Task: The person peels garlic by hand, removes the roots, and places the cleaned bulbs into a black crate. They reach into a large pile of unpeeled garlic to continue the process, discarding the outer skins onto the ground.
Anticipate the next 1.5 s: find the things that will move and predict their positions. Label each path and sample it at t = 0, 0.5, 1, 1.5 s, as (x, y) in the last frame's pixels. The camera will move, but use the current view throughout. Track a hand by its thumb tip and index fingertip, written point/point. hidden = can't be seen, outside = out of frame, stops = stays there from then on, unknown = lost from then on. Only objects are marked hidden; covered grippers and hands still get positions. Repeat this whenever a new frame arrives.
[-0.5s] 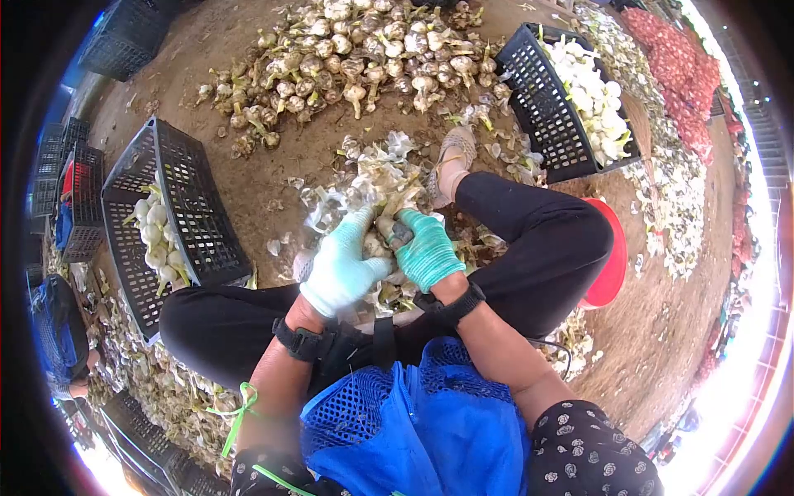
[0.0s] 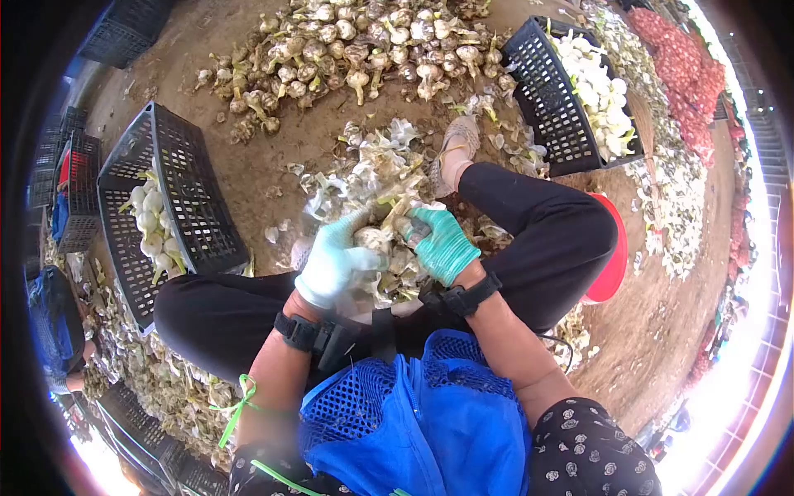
garlic bulb with stem: (373, 237) (372, 235) (364, 213) (370, 229)
left hand: (383, 261)/(381, 211) (379, 257)/(379, 205) (375, 228)/(363, 184) (345, 203)/(369, 207)

